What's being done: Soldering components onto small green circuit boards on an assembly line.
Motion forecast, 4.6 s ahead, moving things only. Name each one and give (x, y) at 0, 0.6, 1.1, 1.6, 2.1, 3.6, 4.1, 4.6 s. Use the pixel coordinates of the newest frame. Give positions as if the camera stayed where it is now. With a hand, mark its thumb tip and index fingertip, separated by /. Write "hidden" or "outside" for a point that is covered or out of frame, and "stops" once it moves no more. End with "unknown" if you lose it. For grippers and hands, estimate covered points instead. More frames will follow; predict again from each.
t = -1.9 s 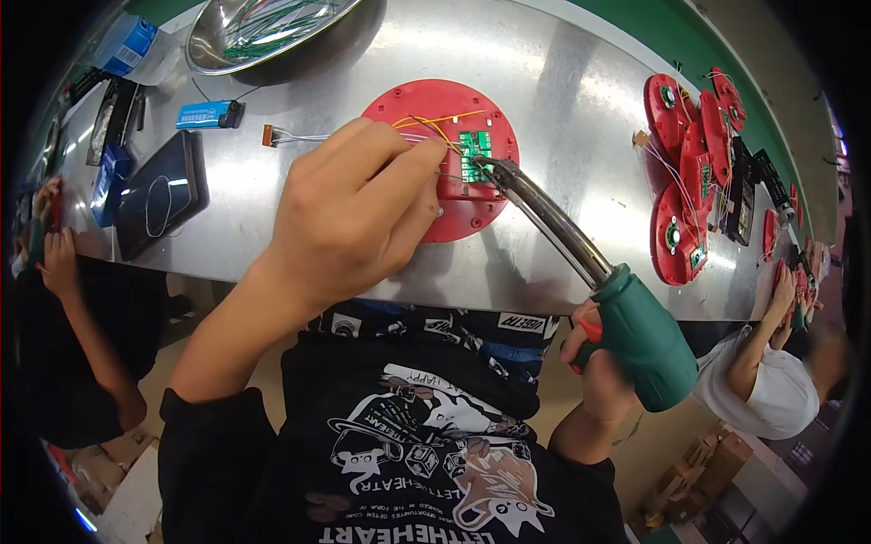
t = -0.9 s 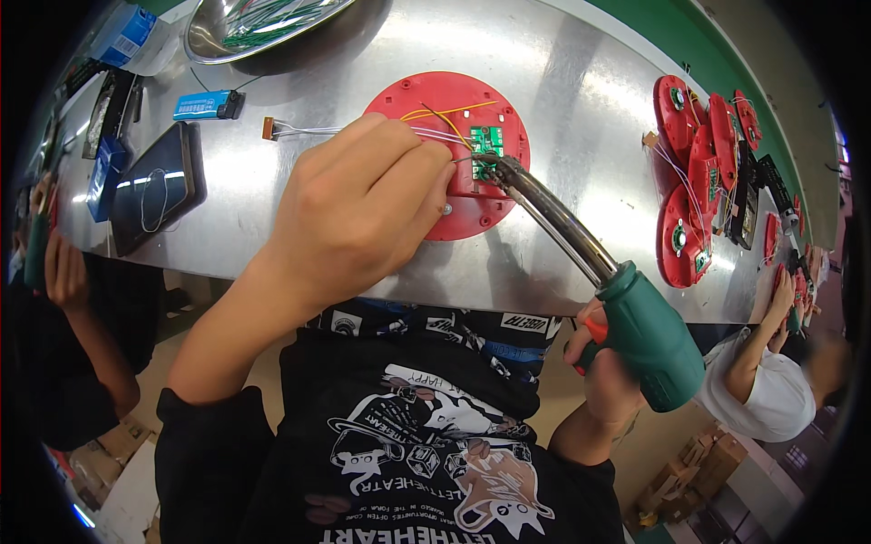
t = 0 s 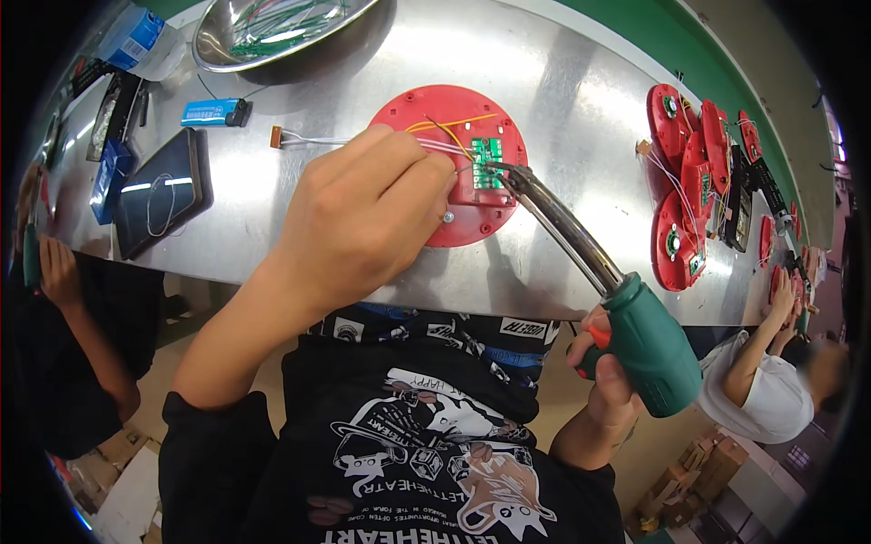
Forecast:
green soldering gun: (637, 326) (619, 306) (609, 310) (606, 315) (620, 303) (675, 311) (727, 332) (718, 332)
red disc with circuit board: (448, 166) (448, 166) (448, 166) (448, 166) (448, 166) (485, 177) outside outside
red disc with circuit board: hidden outside outside outside outside outside outside (676, 37)
left hand: (428, 182)/(439, 167) (370, 147)/(391, 108) (426, 186)/(439, 174) (433, 193)/(450, 176) (440, 198)/(455, 180) (416, 155)/(399, 129) outside (657, 46)/(648, 38)
right hand: (589, 360)/(598, 302) (581, 337)/(589, 304) (575, 346)/(586, 294) (571, 350)/(579, 314) (586, 346)/(590, 312) (642, 332)/(648, 278) (711, 341)/(705, 305) (708, 335)/(705, 303)

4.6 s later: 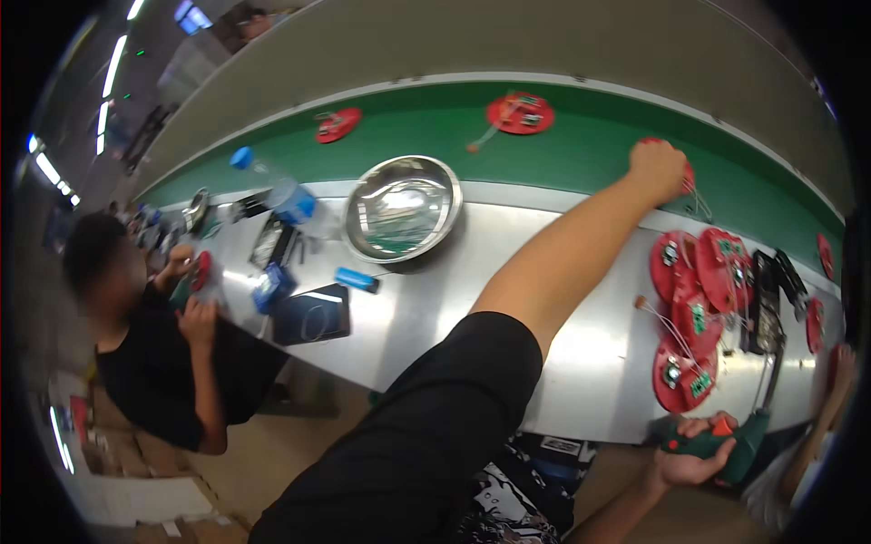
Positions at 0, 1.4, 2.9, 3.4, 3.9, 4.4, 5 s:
green soldering gun: (742, 438) (746, 421) (744, 422) (665, 422) (585, 422) (583, 422) (594, 418)
red disc with circuit board: (675, 170) (463, 323) stops
thin green wire: hidden hidden (384, 196) (422, 277) (470, 323) (475, 319) (475, 318)
left hand: (671, 181)/(665, 174) (363, 186)/(368, 179) (371, 196)/(373, 194) (409, 277)/(423, 261) (460, 330)/(463, 324) stops
right hand: (731, 443)/(728, 414) (732, 424)/(723, 401) (729, 428)/(720, 401) (631, 443)/(639, 402) (548, 446)/(556, 424) (544, 445)/(556, 423) (556, 446)/(577, 400)

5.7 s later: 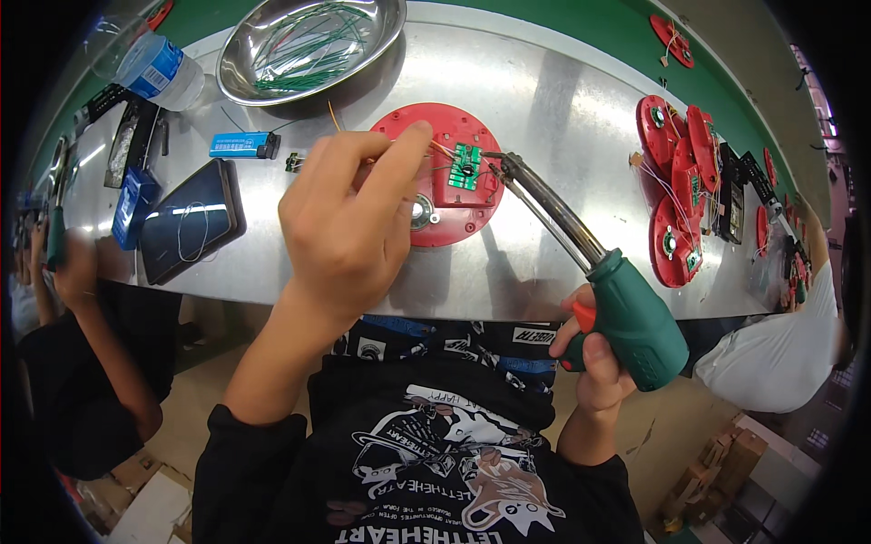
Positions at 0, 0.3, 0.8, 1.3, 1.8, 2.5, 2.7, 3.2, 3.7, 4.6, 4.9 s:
green soldering gun: (627, 302) (619, 304) (621, 304) (603, 298) (616, 284) (693, 294) (721, 298) (718, 307) (711, 315) (725, 286) (727, 288)
red disc with circuit board: (434, 174) (434, 174) (434, 174) (434, 174) (434, 174) (434, 174) (434, 174) outside outside stops
red disc with circuit board: outside outside outside outside outside outside outside outside (598, 0) (441, 200) (441, 199)
left hand: (406, 176)/(420, 134) (421, 186)/(443, 139) (423, 187)/(436, 162) (429, 186)/(434, 169) (430, 185)/(437, 167) (431, 192)/(435, 170) (460, 200)/(475, 131) outside outside (452, 164)/(461, 143) (385, 86)/(400, 60)
right hand: (589, 342)/(589, 275) (580, 348)/(582, 283) (581, 345)/(577, 291) (567, 344)/(566, 295) (583, 333)/(583, 274) (673, 317)/(664, 276) (703, 313)/(689, 277) (705, 315)/(694, 280) (698, 314)/(687, 283) (719, 289)/(700, 259) (721, 291)/(702, 261)

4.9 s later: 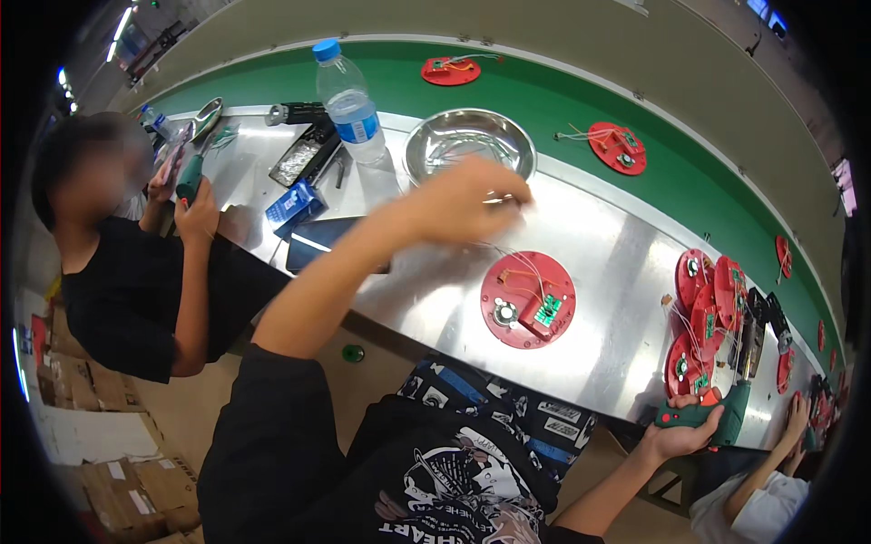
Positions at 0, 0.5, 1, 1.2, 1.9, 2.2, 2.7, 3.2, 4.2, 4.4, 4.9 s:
red disc with circuit board: (450, 71) (450, 71) (450, 71) (450, 71) (450, 71) (450, 71) (450, 71) (450, 71) (643, 249) (645, 262) (645, 262)
left hand: (513, 215)/(526, 199) (467, 166)/(461, 164) (464, 135)/(465, 136) (469, 129)/(477, 123) (471, 155)/(481, 150) (470, 147)/(473, 142) (468, 167)/(465, 167) (487, 125)/(487, 122) (629, 251)/(622, 205) (616, 287)/(618, 234) (538, 303)/(547, 258)

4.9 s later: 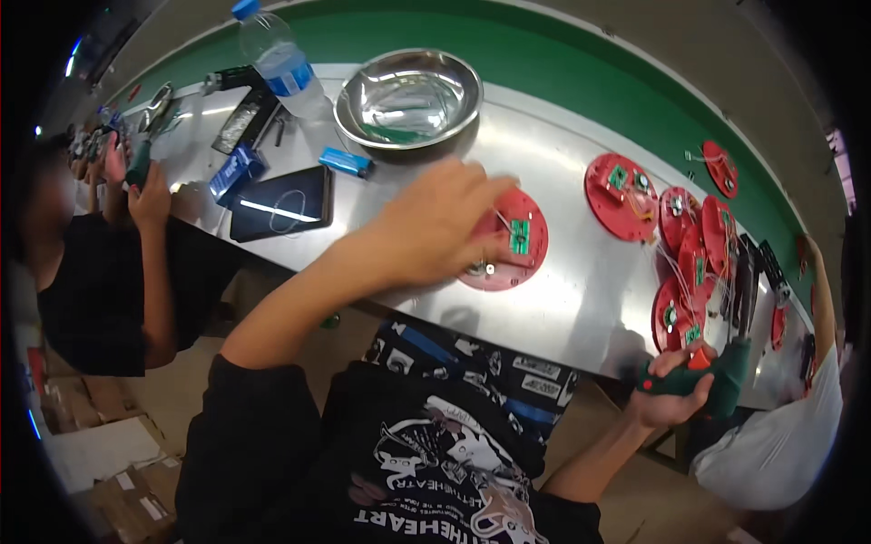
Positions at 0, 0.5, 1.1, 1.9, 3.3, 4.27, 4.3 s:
green soldering gun: (727, 371) (631, 358) (606, 362) (619, 351) (648, 345) (615, 358) (614, 356)
left hand: (500, 247)/(507, 195) (480, 255)/(509, 225) (490, 248)/(494, 238) (488, 248)/(492, 244) (511, 272)/(537, 225) (497, 249)/(507, 237) (495, 250)/(507, 236)
right hand: (712, 383)/(703, 347) (592, 382)/(605, 341) (565, 388)/(574, 367) (583, 378)/(595, 345) (627, 370)/(636, 327) (578, 381)/(588, 349) (577, 381)/(587, 349)

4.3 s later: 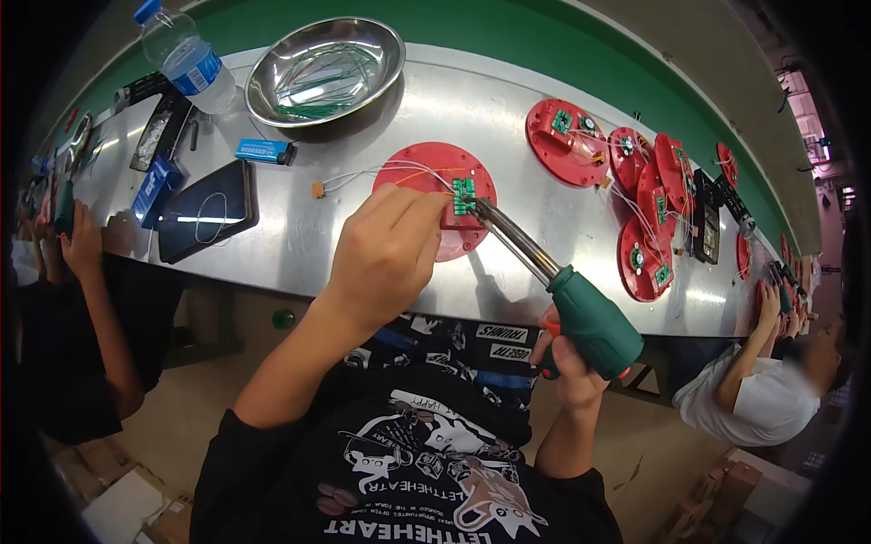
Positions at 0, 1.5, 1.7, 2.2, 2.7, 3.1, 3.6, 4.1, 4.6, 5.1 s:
green soldering gun: (582, 309) (583, 302) (586, 299) (587, 298) (586, 299) (651, 303) (666, 280) (673, 288) (690, 305) (692, 311)
red disc with circuit board: (434, 201) (434, 201) (434, 201) (434, 201) (434, 201) (434, 201) (434, 201) (434, 201) (434, 201) (451, 208)
left hand: (434, 216)/(444, 199) (436, 213)/(442, 200) (437, 213)/(442, 202) (423, 225)/(446, 203) (425, 224)/(445, 203) (430, 221)/(447, 201) (450, 230)/(458, 215) (453, 231)/(457, 214) (436, 219)/(450, 203) (456, 233)/(464, 179)
right hand: (547, 340)/(552, 306) (552, 341)/(555, 298) (555, 339)/(555, 298) (561, 334)/(558, 293) (558, 339)/(558, 300) (623, 325)/(613, 292) (659, 294)/(640, 270) (662, 295)/(643, 272) (674, 314)/(658, 281) (677, 322)/(664, 291)

